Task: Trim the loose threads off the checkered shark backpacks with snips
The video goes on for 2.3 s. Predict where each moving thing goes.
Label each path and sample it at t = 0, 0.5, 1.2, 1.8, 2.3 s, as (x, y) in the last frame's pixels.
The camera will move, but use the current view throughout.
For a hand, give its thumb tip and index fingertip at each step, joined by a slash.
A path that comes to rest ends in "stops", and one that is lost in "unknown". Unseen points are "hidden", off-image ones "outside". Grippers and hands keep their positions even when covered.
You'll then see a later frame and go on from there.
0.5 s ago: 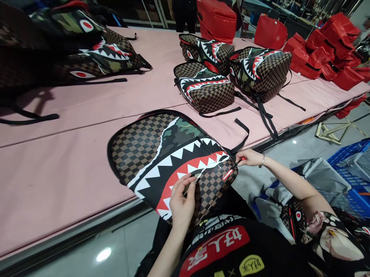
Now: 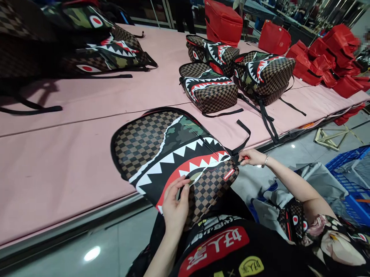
red-handled thread snips: (242, 160) (237, 163) (239, 163) (236, 165) (234, 166)
right hand: (241, 165)/(240, 162) (236, 169)/(236, 166) (237, 169)/(238, 163) (234, 170)/(236, 166) (232, 173)/(234, 168)

